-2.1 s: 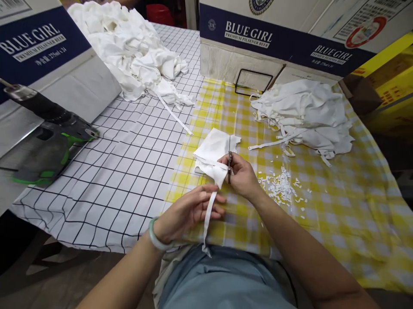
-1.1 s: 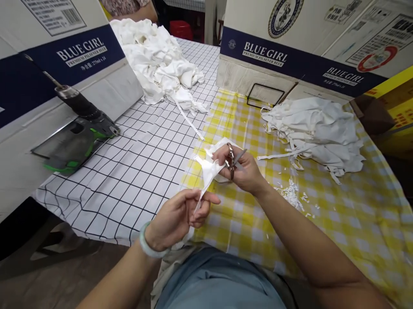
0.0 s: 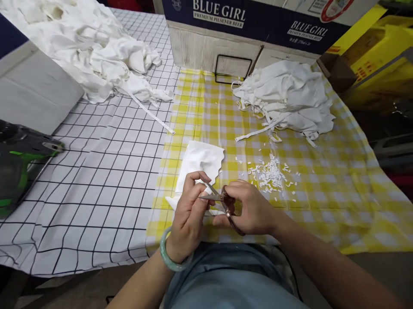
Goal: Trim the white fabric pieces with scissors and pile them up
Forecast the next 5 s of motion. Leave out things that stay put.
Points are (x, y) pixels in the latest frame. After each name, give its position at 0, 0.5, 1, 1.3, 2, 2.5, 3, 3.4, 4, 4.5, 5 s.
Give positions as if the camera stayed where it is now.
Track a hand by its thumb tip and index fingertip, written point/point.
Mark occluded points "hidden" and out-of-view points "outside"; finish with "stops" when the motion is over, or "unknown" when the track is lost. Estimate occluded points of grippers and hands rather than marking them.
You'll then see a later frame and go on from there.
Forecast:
metal scissors: (223, 200) (223, 199) (226, 200) (240, 198) (245, 167) (241, 105) (235, 76) (136, 62) (147, 46) (168, 82) (204, 53)
white fabric piece with straps: (200, 167) (204, 165) (205, 164) (209, 169) (203, 176) (215, 124) hidden hidden hidden hidden hidden
bunch of white fabric pieces: (139, 87) (139, 87) (139, 87) (139, 87) (139, 87) (139, 87) (139, 87) (122, 74) (145, 93) (164, 112) (175, 85)
left hand: (203, 191)/(212, 208) (207, 193)/(215, 210) (212, 193)/(219, 207) (230, 191)/(234, 207) (178, 179)/(180, 195) (213, 111)/(213, 112) (197, 99)/(188, 88) (123, 75)/(95, 54) (147, 78)/(134, 63) (162, 94)/(160, 90) (129, 71)/(125, 69)
right hand: (211, 221)/(230, 211) (214, 219)/(232, 212) (217, 215)/(235, 213) (232, 210)/(250, 213) (236, 173)/(245, 172) (225, 102)/(231, 101) (225, 84)/(232, 89) (119, 64)/(138, 72) (130, 58)/(148, 63) (157, 84)/(165, 87) (188, 68)/(196, 61)

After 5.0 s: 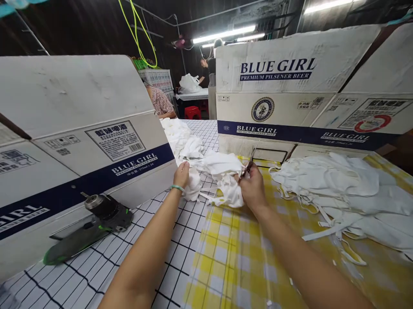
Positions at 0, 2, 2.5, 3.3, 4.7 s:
metal scissors: (248, 165) hidden outside (232, 308) outside
bunch of white fabric pieces: (221, 176) (216, 244) stops
right hand: (235, 174)/(242, 169) (365, 191)/(389, 191) outside outside outside

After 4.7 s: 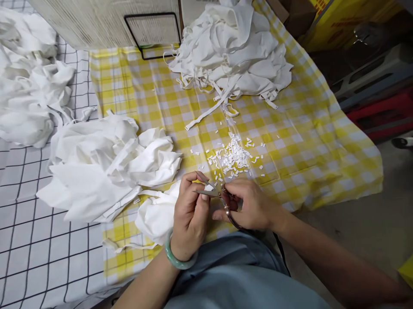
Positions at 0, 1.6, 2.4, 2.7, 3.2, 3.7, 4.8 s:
metal scissors: (221, 195) (120, 167) (167, 116) (153, 120) (145, 137) (135, 127) (141, 174)
white fabric piece with straps: (159, 215) outside outside outside (64, 289) (62, 289) outside
right hand: (210, 217)/(230, 207) (116, 196)/(130, 185) (155, 134)/(160, 128) (145, 141)/(148, 135) (129, 159)/(139, 149) (117, 151)/(131, 140) (123, 197)/(136, 183)

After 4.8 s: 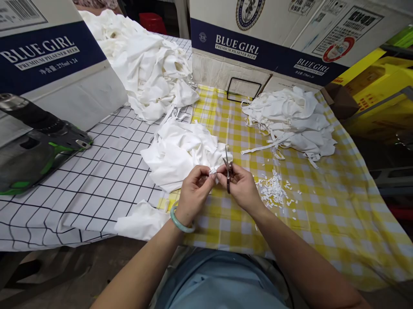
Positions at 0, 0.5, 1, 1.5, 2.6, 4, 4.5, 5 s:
metal scissors: (228, 170) (224, 175) (165, 221) (248, 164) (257, 192) (252, 215) (254, 217) (255, 216)
white fabric piece with straps: (142, 221) (134, 240) (142, 237) (216, 201) (223, 211) (210, 204) (215, 200) (215, 198)
left hand: (218, 175)/(213, 175) (202, 164)/(201, 169) unknown
right hand: (214, 178)/(218, 174) (218, 182)/(224, 180) (138, 274)/(158, 228) (228, 174)/(236, 167) (225, 198)/(241, 185) (244, 233)/(260, 231) (249, 232)/(261, 230) (250, 230)/(263, 231)

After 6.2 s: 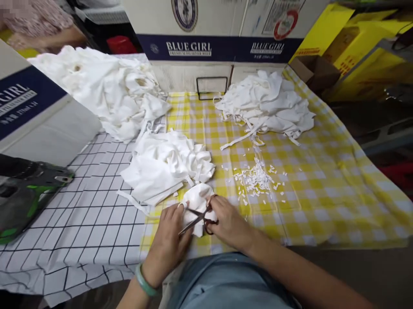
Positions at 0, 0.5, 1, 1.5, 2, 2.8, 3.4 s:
metal scissors: (201, 216) outside (209, 151) (232, 132) (226, 232) (197, 198) (207, 173)
white fabric piece with straps: (197, 204) (274, 30) (256, 95) stops
white fabric piece with straps: hidden hidden (199, 164) (190, 159) (198, 216) (181, 202) (188, 206)
left hand: (189, 223)/(188, 208) (267, 35)/(280, 11) (191, 188)/(194, 187) (160, 166)/(159, 165) (184, 205)/(192, 197) (161, 207)/(151, 220) (174, 208)/(180, 215)
right hand: (208, 226)/(204, 216) (293, 35)/(313, 15) (206, 161)/(210, 155) (208, 154)/(223, 147) (214, 251)/(222, 235) (182, 204)/(198, 194) (194, 186)/(202, 173)

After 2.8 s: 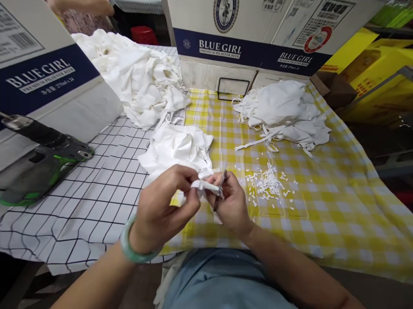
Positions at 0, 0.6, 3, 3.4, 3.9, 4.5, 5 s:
metal scissors: (219, 189) (227, 168) (262, 206) (289, 187) (182, 180) (256, 207) (250, 230)
white fabric piece with straps: (206, 189) (208, 195) (218, 194) (223, 191) (171, 215) (181, 213) (161, 204)
left hand: (192, 189)/(188, 199) (199, 194)/(201, 202) (258, 191)/(261, 202) (237, 203)/(237, 219) unknown
right hand: (206, 192)/(220, 185) (213, 178)/(222, 168) (253, 214)/(271, 223) (270, 194)/(272, 194) (183, 184)/(178, 196) (239, 217)/(248, 216) (229, 242)/(240, 239)

